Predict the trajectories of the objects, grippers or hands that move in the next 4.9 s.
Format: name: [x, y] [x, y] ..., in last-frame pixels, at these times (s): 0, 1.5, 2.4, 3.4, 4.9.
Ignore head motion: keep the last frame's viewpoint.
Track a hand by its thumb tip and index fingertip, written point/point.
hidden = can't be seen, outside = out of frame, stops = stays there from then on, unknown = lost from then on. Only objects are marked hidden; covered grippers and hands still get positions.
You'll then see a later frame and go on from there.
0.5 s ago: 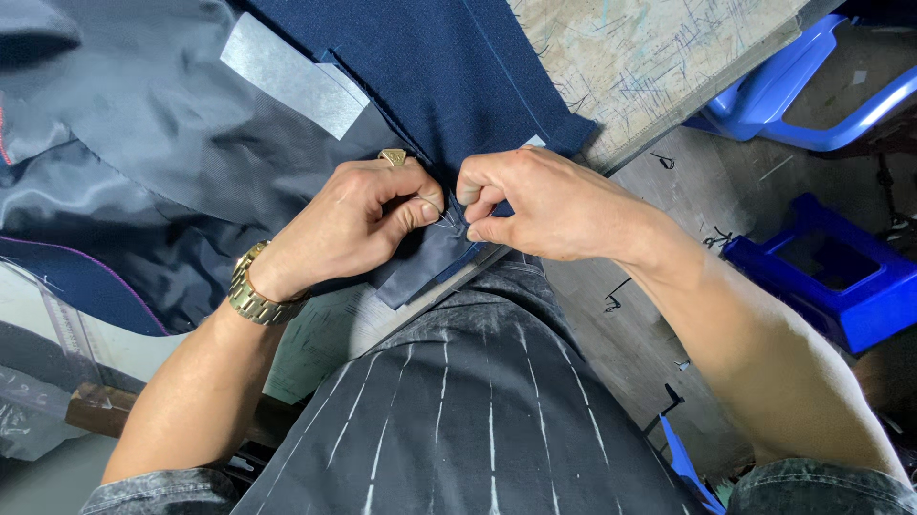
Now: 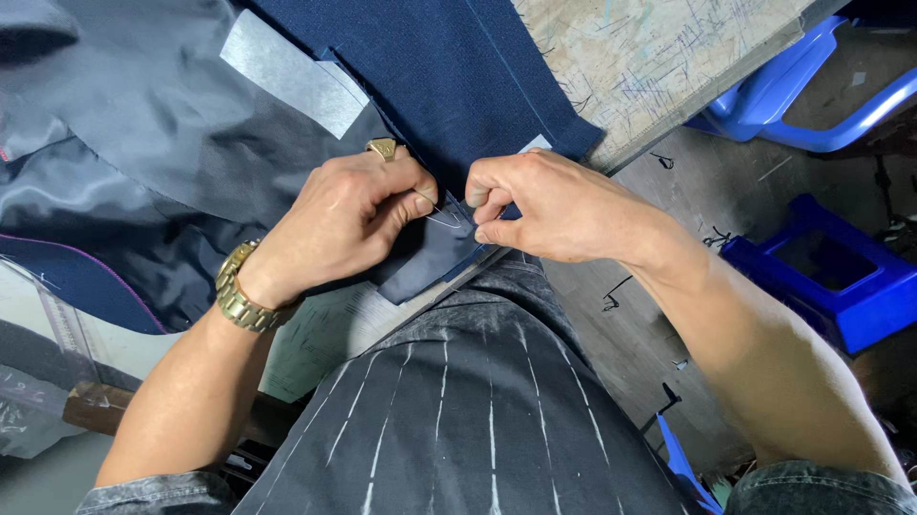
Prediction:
left hand: [438, 199]/[427, 207] [459, 234]/[465, 228] [452, 205]/[432, 218] [451, 210]/[429, 223] [445, 219]/[422, 231]
right hand: [490, 234]/[495, 231] [502, 230]/[502, 229] [487, 234]/[497, 232] [477, 237]/[490, 237] [464, 240]/[488, 238]

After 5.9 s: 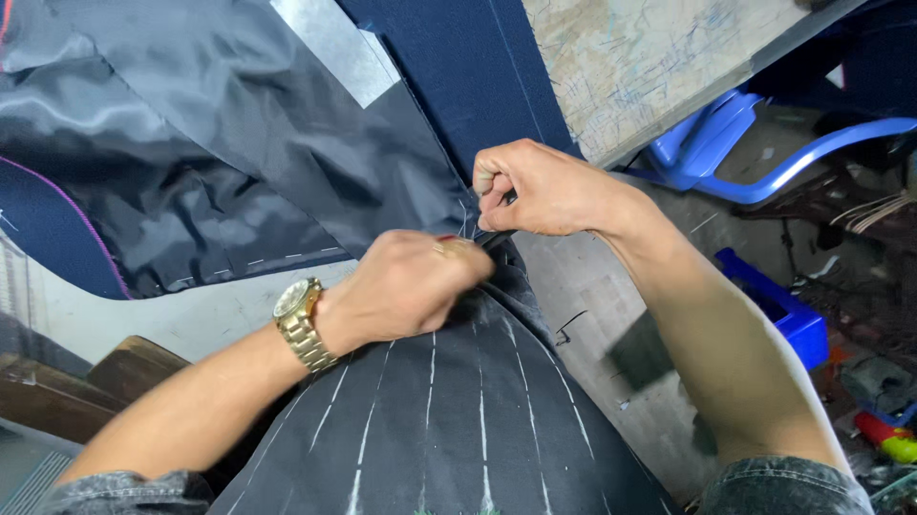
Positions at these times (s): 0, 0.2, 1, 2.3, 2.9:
navy jacket with gray lining: [265, 109] [261, 113] [262, 124] [255, 130] [255, 130]
sewing needle with white thread: [464, 227] [440, 224] [399, 224] [347, 205] [424, 191]
left hand: [466, 272]/[480, 272] [398, 225]/[407, 234] [311, 183]/[314, 177] [307, 164]/[316, 167] [335, 138]/[338, 140]
right hand: [491, 227]/[500, 211] [488, 227]/[492, 214] [485, 221]/[485, 207] [365, 227]/[370, 227] [474, 182]/[481, 185]

